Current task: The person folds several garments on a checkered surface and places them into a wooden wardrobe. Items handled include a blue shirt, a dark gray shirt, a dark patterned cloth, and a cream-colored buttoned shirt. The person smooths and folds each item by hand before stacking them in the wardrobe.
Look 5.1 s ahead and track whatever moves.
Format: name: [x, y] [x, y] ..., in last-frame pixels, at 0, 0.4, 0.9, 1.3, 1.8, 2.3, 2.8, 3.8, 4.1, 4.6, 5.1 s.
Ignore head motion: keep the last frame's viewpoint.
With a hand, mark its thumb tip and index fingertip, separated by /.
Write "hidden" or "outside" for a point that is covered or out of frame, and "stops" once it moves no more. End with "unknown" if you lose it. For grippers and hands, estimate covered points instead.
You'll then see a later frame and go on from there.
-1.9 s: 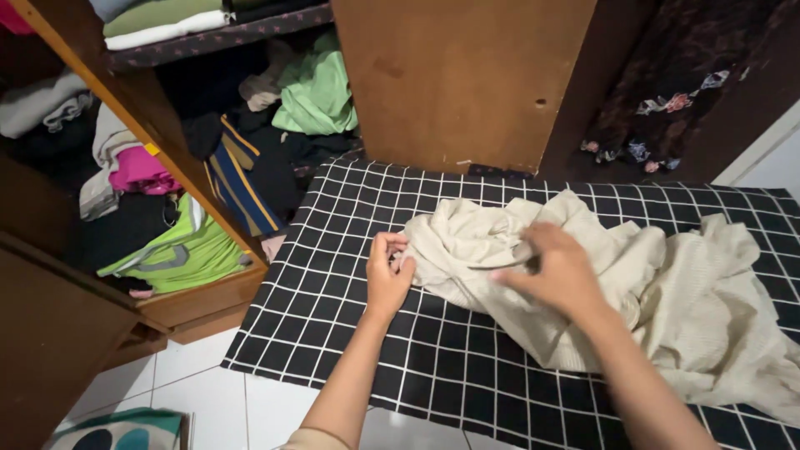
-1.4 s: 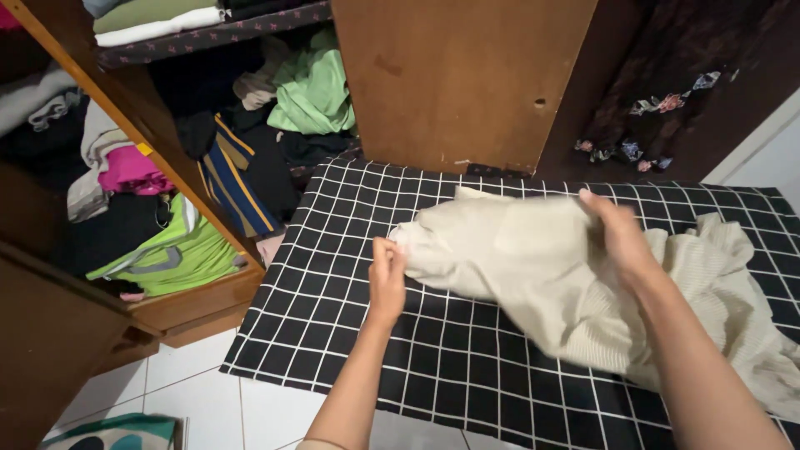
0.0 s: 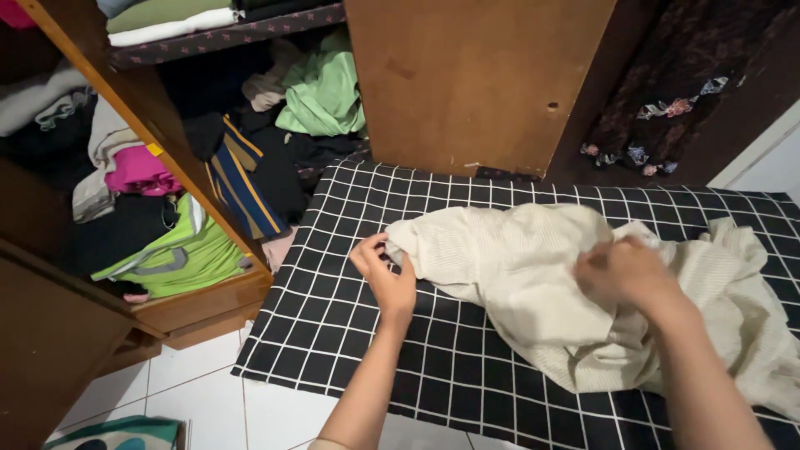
cream striped button-up shirt: [600, 297] [608, 296] [615, 272] [627, 291] [626, 277] [592, 288] [590, 293] [555, 288] [545, 280] [520, 269] [522, 263]
left hand: [405, 257]/[386, 234] [419, 250]/[410, 230] [452, 228]/[453, 221] [478, 217]/[475, 232] [421, 198]/[418, 198] [390, 202]/[389, 205] [416, 252]/[405, 235] [317, 256]/[310, 247] [285, 242]/[288, 232] [278, 243]/[279, 240] [322, 263]/[313, 246]
right hand: [578, 271]/[587, 262] [528, 258]/[550, 221] [583, 199]/[615, 185] [584, 217]/[604, 224] [630, 199]/[661, 200] [499, 267]/[523, 227] [490, 274]/[515, 240] [502, 258]/[520, 237] [493, 248]/[507, 233] [437, 252]/[444, 229] [432, 250]/[443, 227]

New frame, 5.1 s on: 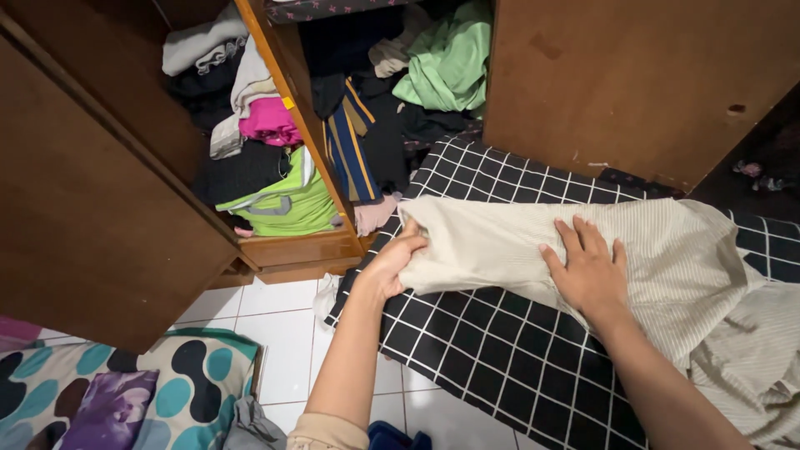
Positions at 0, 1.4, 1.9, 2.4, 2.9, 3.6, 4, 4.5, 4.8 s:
cream striped button-up shirt: [650, 281] [603, 284] [605, 279] [704, 320] [749, 329] outside [785, 331] [767, 342] outside
left hand: [423, 238]/[414, 218] [317, 244]/[321, 227] [342, 291]/[341, 232] [551, 298]/[549, 262] [621, 289]/[606, 285] [621, 210]/[618, 198] [611, 212]/[611, 175] [593, 219]/[597, 210] [614, 227]/[625, 213]
right hand: [543, 246]/[558, 225] [532, 245]/[526, 216] [476, 261]/[499, 218] [762, 291]/[759, 282] outside outside outside [789, 349]/[760, 343] outside

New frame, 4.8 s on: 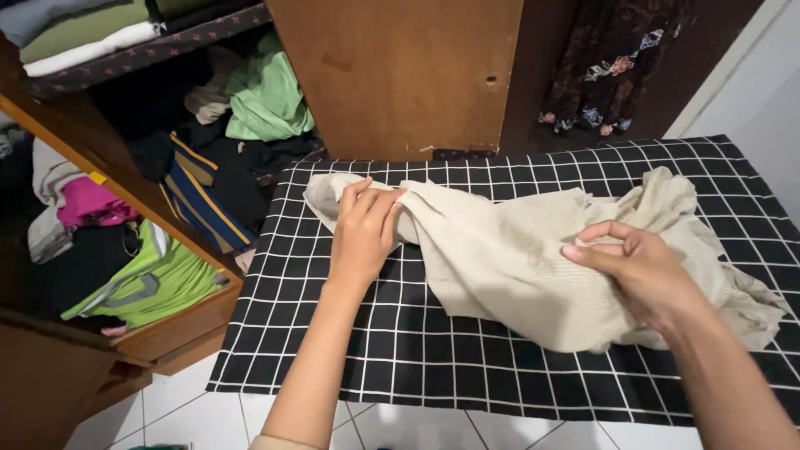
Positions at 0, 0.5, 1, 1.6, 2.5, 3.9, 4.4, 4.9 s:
cream striped button-up shirt: [544, 256] [568, 257] [604, 267] [497, 148] [551, 136] [550, 280] [542, 272] [528, 271]
left hand: [397, 205]/[401, 191] [448, 225]/[435, 182] [515, 299]/[511, 216] [397, 141]/[400, 97] [353, 158]/[363, 126] [389, 318]/[380, 262] [442, 239]/[435, 216] [418, 222]/[412, 219]
right hand: [580, 242]/[580, 239] [708, 198]/[693, 194] outside [622, 148]/[630, 146] outside [590, 272]/[596, 256] [524, 236]/[524, 216] [517, 234]/[528, 215]

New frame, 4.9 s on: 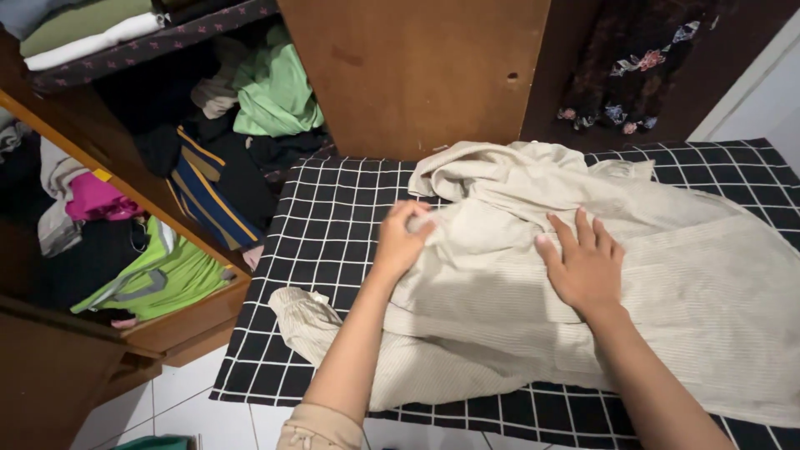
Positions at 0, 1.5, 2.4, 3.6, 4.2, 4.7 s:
cream striped button-up shirt: [550, 281] [564, 290] [528, 268] [523, 279] [530, 281] [538, 283]
left hand: [433, 226]/[427, 223] [494, 257]/[486, 252] [295, 171]/[298, 160] [448, 229]/[446, 217] [420, 172]/[419, 182] [454, 167]/[452, 166]
right hand: [539, 242]/[550, 220] [552, 231]/[568, 197] [523, 244]/[542, 200] [480, 207]/[499, 149] [682, 228]/[644, 255] [520, 256]/[561, 257]

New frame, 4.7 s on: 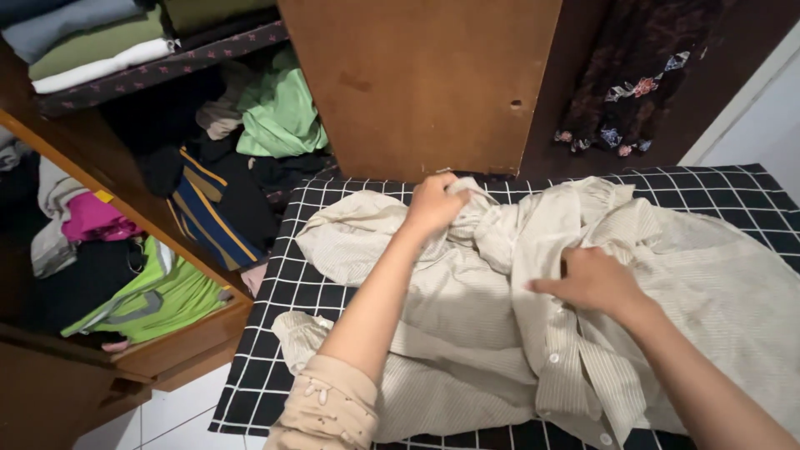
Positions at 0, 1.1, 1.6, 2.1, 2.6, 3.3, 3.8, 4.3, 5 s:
cream striped button-up shirt: [550, 312] [545, 313] [547, 306] [548, 330] [558, 328] [576, 329] [593, 330] [579, 328] [576, 325]
left hand: [464, 196]/[462, 194] [475, 193]/[481, 176] [446, 156]/[437, 146] [520, 206]/[520, 203] [466, 299]/[476, 287] [531, 318]/[527, 312] [474, 248]/[498, 224] [515, 293]/[516, 262] [539, 289]/[548, 271]
right hand: [531, 285]/[572, 286] [524, 263]/[522, 240] [610, 270]/[597, 243] [546, 301]/[532, 227] [595, 302]/[608, 289] [596, 317]/[600, 309] [652, 309]/[665, 312] [609, 289]/[621, 247] [647, 290]/[650, 283]

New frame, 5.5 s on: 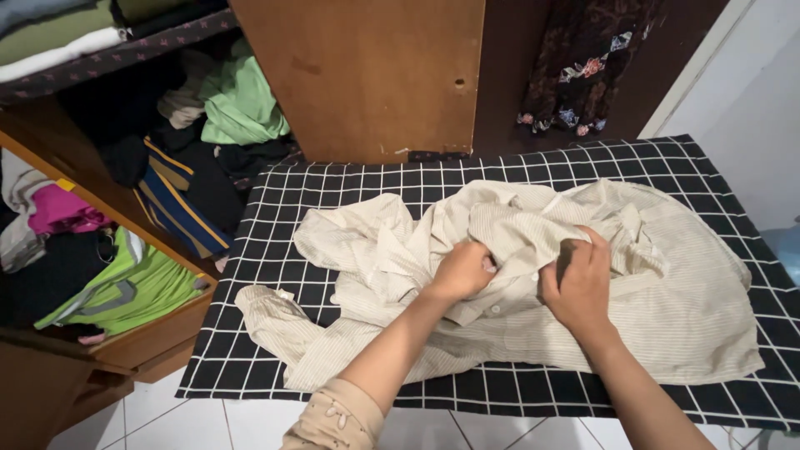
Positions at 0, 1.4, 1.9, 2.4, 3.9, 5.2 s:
cream striped button-up shirt: [519, 288] [510, 287] [506, 281] [507, 290] [481, 284] [475, 269]
left hand: [491, 271]/[489, 269] [436, 209]/[451, 194] [400, 158]/[409, 136] [437, 169]/[451, 170] [414, 195]/[417, 198] [423, 177]/[421, 151]
right hand: [550, 261]/[564, 243] [563, 262]/[585, 235] [592, 264]/[573, 257] [509, 211]/[514, 216] [481, 263]/[496, 205] [453, 183]/[458, 175]

